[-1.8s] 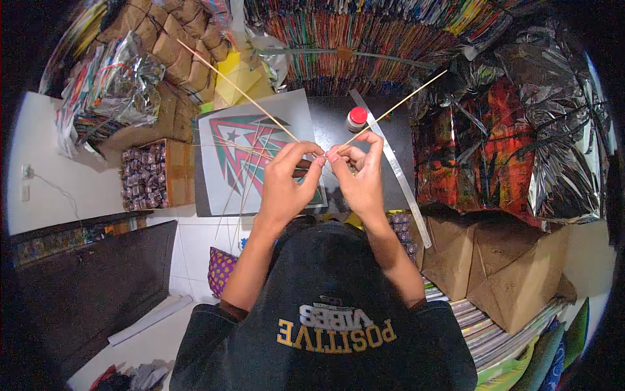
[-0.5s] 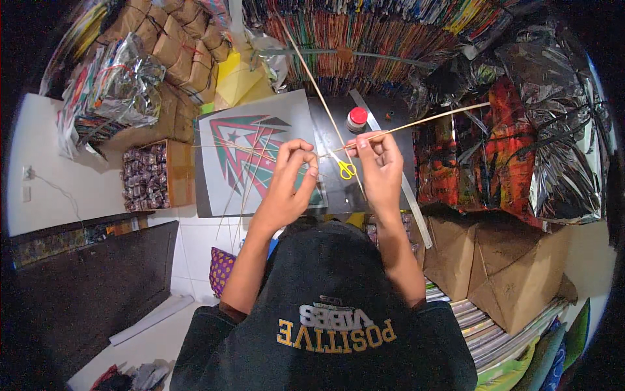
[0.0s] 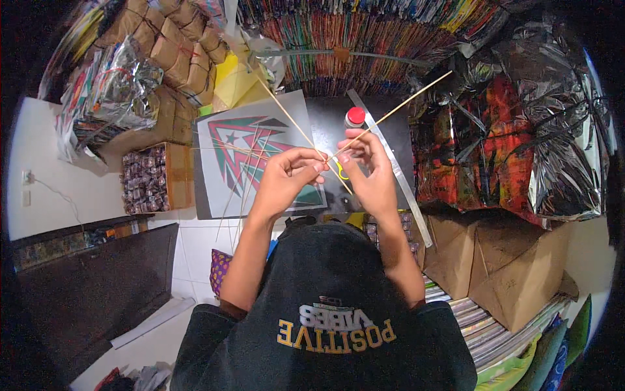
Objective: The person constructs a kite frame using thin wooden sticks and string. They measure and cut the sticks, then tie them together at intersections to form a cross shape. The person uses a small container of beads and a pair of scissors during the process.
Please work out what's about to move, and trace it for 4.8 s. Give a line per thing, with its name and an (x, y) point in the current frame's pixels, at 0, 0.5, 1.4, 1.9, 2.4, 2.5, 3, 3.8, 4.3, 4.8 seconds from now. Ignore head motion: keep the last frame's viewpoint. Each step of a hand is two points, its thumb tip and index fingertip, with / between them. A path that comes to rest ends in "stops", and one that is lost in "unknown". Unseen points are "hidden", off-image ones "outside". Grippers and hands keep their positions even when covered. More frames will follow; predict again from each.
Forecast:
cross-shaped wooden stick kite frame: (327, 160) (342, 172) (330, 161) (344, 159) (357, 166) (355, 166) (346, 170) (293, 170) (267, 164) (272, 166)
left hand: (320, 165)/(324, 159) (339, 174)/(341, 169) (326, 165)/(327, 157) (341, 162)/(340, 154) (352, 165)/(355, 160) (349, 163)/(353, 160) (274, 135)/(273, 123) (285, 176)/(288, 176) (268, 173)/(269, 169) (271, 172)/(270, 170)
right hand: (341, 154)/(348, 139) (349, 179)/(357, 170) (364, 186)/(366, 179) (377, 178)/(378, 180) (375, 177)/(370, 166) (374, 177)/(368, 166) (361, 181)/(355, 181) (306, 175)/(302, 177) (301, 169)/(300, 163) (389, 120)/(391, 107)

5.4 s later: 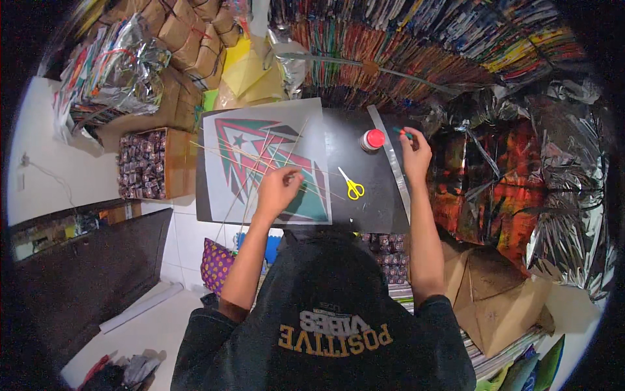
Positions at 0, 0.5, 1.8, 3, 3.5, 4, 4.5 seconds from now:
green spool of orange thread: (403, 133) (386, 192) (373, 219) (264, 202) (284, 240) (164, 192) (105, 185)
left hand: (301, 176)/(297, 169) (374, 199)/(377, 181) (358, 225)/(361, 216) (255, 201)/(265, 194) (276, 238)/(286, 228) (157, 193)/(164, 183) (105, 191)/(106, 179)
right hand: (403, 138)/(406, 131) (385, 199)/(391, 183) (448, 217)/(447, 216) (417, 231)/(422, 225) (324, 257)/(310, 246) (429, 258)/(425, 251) (395, 254)/(393, 252)

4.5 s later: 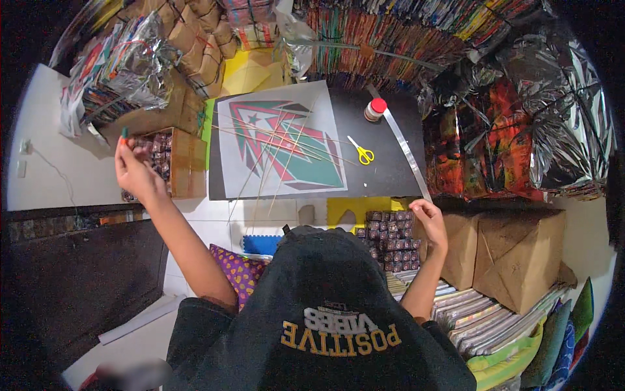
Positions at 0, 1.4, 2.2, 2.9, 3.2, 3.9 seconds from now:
green spool of orange thread: (124, 140) (286, 151) (228, 155) (356, 188) (356, 186) (365, 183)
left hand: (122, 145)/(125, 136) (279, 151)/(283, 143) (222, 154)/(228, 148) (354, 189)/(359, 182) (349, 188)/(357, 179) (364, 194)/(367, 178)
right hand: (413, 207)/(411, 207) (457, 189)/(451, 186) (441, 192)/(435, 191) (366, 198)/(358, 190) (378, 196)/(370, 194) (368, 192)/(366, 168)

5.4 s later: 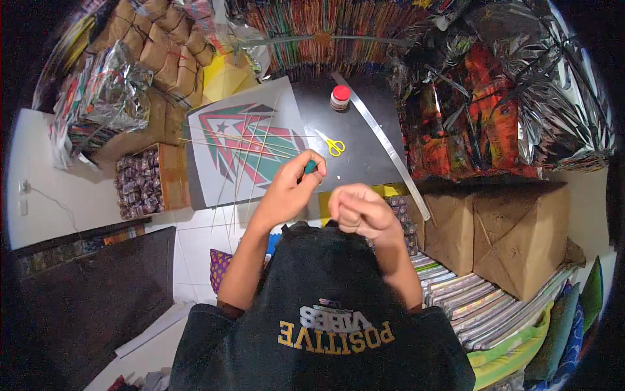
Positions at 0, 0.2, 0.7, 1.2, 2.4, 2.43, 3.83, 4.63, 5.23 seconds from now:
green spool of orange thread: (310, 169) (312, 166) (326, 165) (336, 163) (332, 126) (334, 125) (339, 121) stops
left hand: (315, 175)/(318, 170) (321, 166)/(318, 158) (344, 164)/(334, 167) (357, 157)/(342, 174) (342, 127)/(336, 122) (342, 126)/(337, 121) (329, 124)/(325, 110) (336, 170)/(344, 159) (318, 193)/(317, 168)
right hand: (346, 194)/(327, 211) (352, 168)/(327, 157) (362, 161)/(346, 148) (353, 168)/(366, 177) (384, 140)/(392, 144) (384, 141)/(391, 143) (381, 156)/(384, 144) (355, 176)/(349, 170) (349, 182)/(343, 183)

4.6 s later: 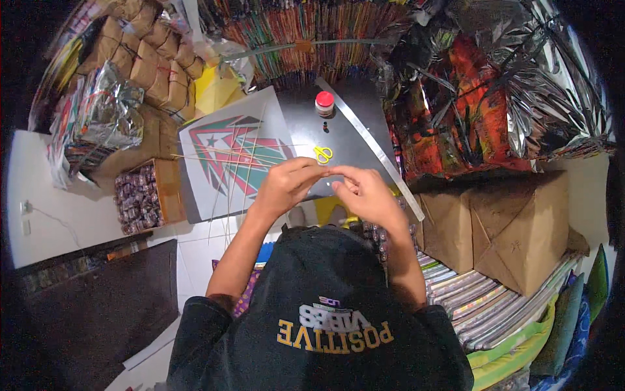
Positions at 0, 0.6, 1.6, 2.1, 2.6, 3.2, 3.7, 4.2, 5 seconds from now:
left hand: (319, 179)/(326, 168) (300, 203)/(298, 179) (248, 223)/(245, 223) (258, 232)/(249, 214) (320, 199)/(322, 173) (305, 191)/(304, 183) (313, 199)/(314, 183) (323, 239)/(325, 231) (327, 212)/(328, 178)
right hand: (339, 184)/(333, 178) (331, 191)/(326, 192) (407, 170)/(408, 164) (438, 158)/(439, 154) (347, 193)/(347, 184) (342, 192)/(344, 182) (325, 191)/(326, 183) (413, 143)/(417, 140) (338, 197)/(335, 187)

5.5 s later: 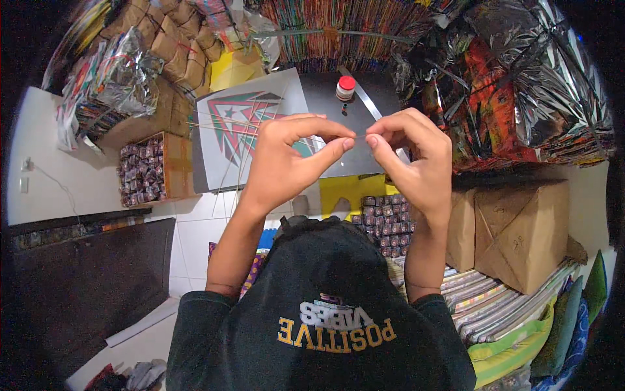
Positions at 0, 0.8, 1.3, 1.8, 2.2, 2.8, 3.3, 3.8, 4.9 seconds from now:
cross-shaped wooden stick kite frame: (254, 137) (254, 137) (254, 137) (254, 137) (254, 137) (254, 137) (268, 126) (256, 92) (170, 63)
left hand: (346, 144)/(346, 137) (330, 151)/(331, 144) (304, 157)/(306, 149) (252, 162)/(251, 161) (263, 153)/(259, 150) (263, 137)/(263, 138) (265, 133)/(265, 131) (263, 107)/(263, 102) (193, 65)/(192, 60)
right hand: (374, 138)/(376, 130) (351, 140)/(355, 136) (330, 157)/(334, 148) (329, 165)/(331, 160) (329, 172)/(330, 168) (332, 172)/(334, 168) (332, 168)/(332, 163) (377, 149)/(378, 145) (361, 163)/(361, 158)

